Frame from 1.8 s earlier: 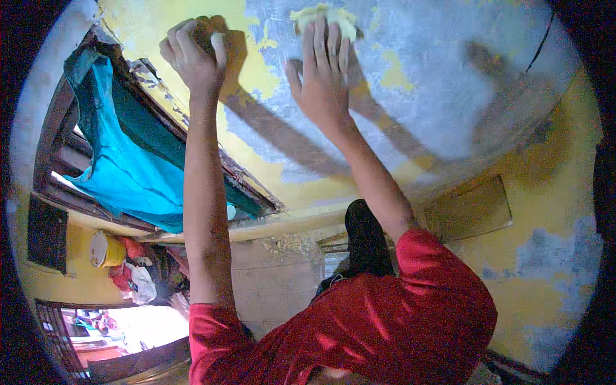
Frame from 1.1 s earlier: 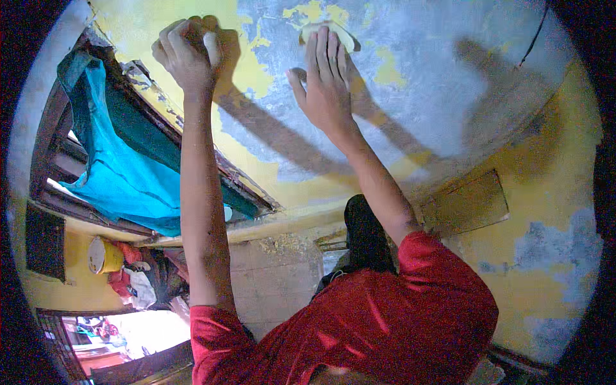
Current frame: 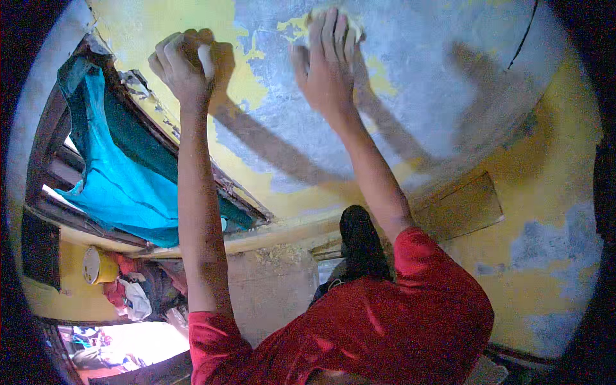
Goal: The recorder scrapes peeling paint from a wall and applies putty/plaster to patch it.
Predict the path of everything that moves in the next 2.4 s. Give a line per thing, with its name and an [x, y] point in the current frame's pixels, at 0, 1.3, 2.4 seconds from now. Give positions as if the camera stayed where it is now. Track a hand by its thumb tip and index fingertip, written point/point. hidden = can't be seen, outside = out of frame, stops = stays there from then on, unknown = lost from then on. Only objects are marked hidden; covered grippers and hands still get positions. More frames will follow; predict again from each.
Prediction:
folded pale yellow sandpaper: [335, 23] hidden outside
right hand: [293, 50]/[323, 13] outside [230, 40]/outside

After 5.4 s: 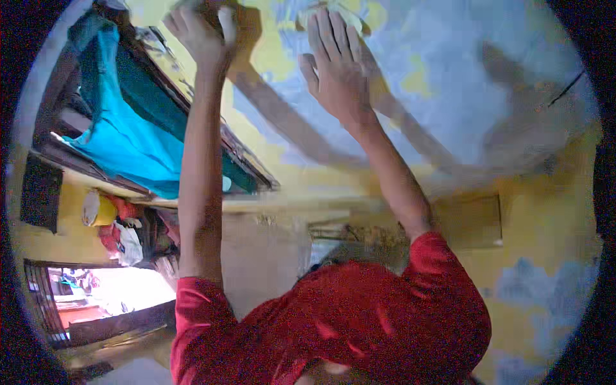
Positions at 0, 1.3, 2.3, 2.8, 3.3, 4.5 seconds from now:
folded pale yellow sandpaper: [331, 19] [337, 23] outside [354, 20] [365, 24] [374, 38]
left hand: [231, 4]/outside outside [226, 2]/outside [230, 2]/outside [275, 52]/[258, 41] [274, 58]/[255, 53]
right hand: [300, 60]/[312, 19] [298, 57]/[322, 18] [289, 40]/outside [315, 57]/[341, 18] [323, 54]/[352, 18] [330, 62]/[361, 32]

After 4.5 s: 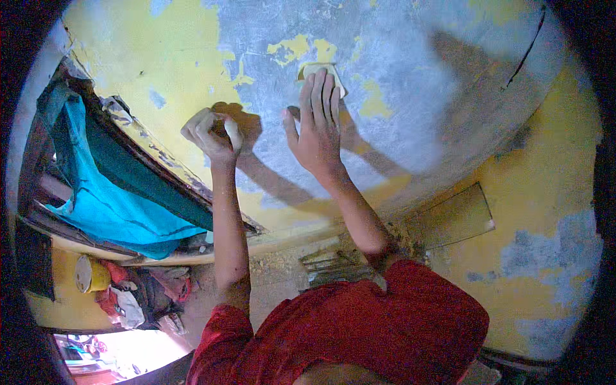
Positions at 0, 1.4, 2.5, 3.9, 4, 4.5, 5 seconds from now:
folded pale yellow sandpaper: [322, 77] [290, 71] hidden [362, 105] [352, 135] [373, 144] [351, 152]
left hand: [233, 116]/[216, 115] [220, 115]/[210, 115] [218, 116]/[210, 115] [181, 138]/[169, 133] [176, 146]/[156, 132] [258, 178]/[235, 172] [246, 192]/[213, 178]
right hand: [286, 110]/[310, 74] [267, 104]/[272, 68] [221, 12]/outside [324, 121]/[357, 105] [316, 145]/[345, 131] [342, 141]/[365, 140] [326, 155]/[354, 151]

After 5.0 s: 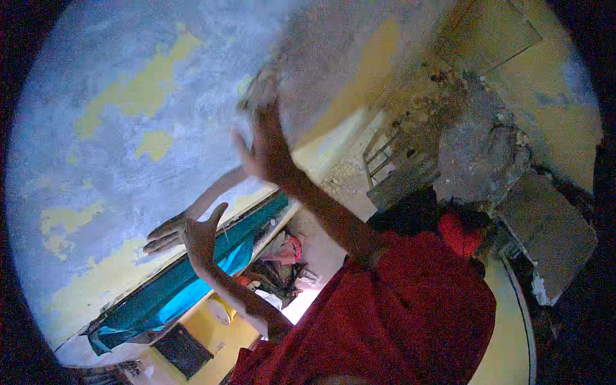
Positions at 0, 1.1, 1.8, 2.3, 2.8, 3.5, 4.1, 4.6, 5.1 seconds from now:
folded pale yellow sandpaper: [260, 87] [323, 8] [269, 32] [278, 38] [261, 74] [269, 59] [243, 88] [271, 55] [259, 59]
left hand: [223, 211]/[195, 222] [232, 155]/[162, 167] [178, 156]/[145, 183] [191, 156]/[146, 184] [217, 179]/[158, 209] [217, 200]/[189, 199] [221, 202]/[204, 202] [221, 198]/[198, 206] [216, 221]/[217, 199]
right hand: [235, 125]/[262, 82] [291, 44]/[286, 28] [260, 66]/[248, 47] [265, 75]/[251, 55] [231, 116]/[256, 80] [212, 123]/[240, 79] [203, 165]/[230, 101] [219, 129]/[251, 74] [210, 139]/[241, 76]

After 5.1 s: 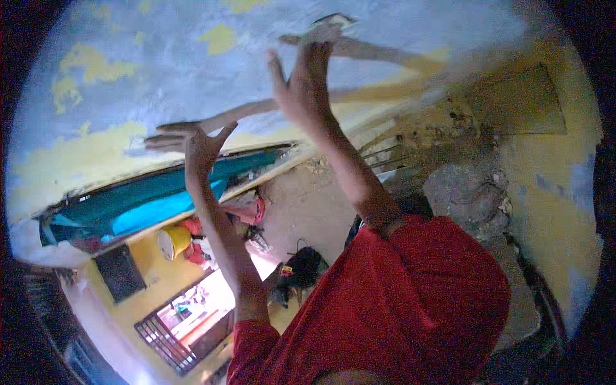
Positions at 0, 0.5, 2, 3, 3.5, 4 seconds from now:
folded pale yellow sandpaper: [332, 24] [333, 32] [335, 41] [363, 31] [365, 17] [324, 38]
left hand: [216, 142]/[226, 123] [235, 129]/[204, 127] [222, 126]/[208, 116] [220, 146]/[214, 125] [229, 146]/[204, 135] [239, 127]/[209, 129]
right hand: [262, 63]/[310, 29] [274, 58]/[312, 31] [278, 70]/[325, 43] [302, 51]/[337, 32] [297, 42]/[339, 21] [266, 74]/[313, 37]

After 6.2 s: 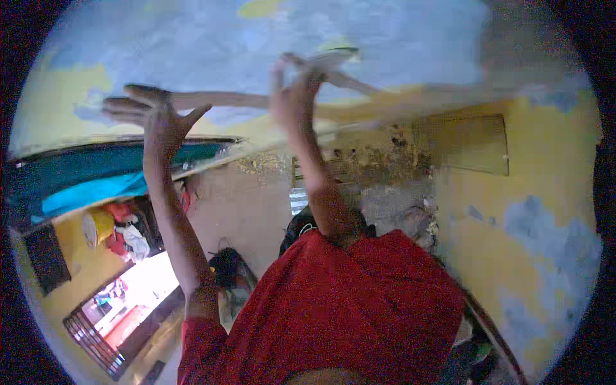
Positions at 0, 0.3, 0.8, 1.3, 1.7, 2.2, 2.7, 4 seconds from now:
folded pale yellow sandpaper: [336, 53] [327, 58] [326, 61] [337, 58] [337, 60] [337, 53] [335, 47] [361, 38]
left hand: [203, 109]/[161, 93] [206, 109]/[168, 103] [186, 121]/[167, 94] [201, 119]/[164, 104] [209, 109]/[144, 84] [197, 107]/[165, 94] [206, 104]/[174, 95] [197, 105]/[167, 100]
right hand: [280, 67]/[313, 57] [272, 67]/[307, 54] [273, 67]/[300, 54] [286, 64]/[321, 54] [288, 66]/[322, 55] [294, 56]/[326, 46] [281, 59]/[316, 46] [295, 41]/[345, 30]

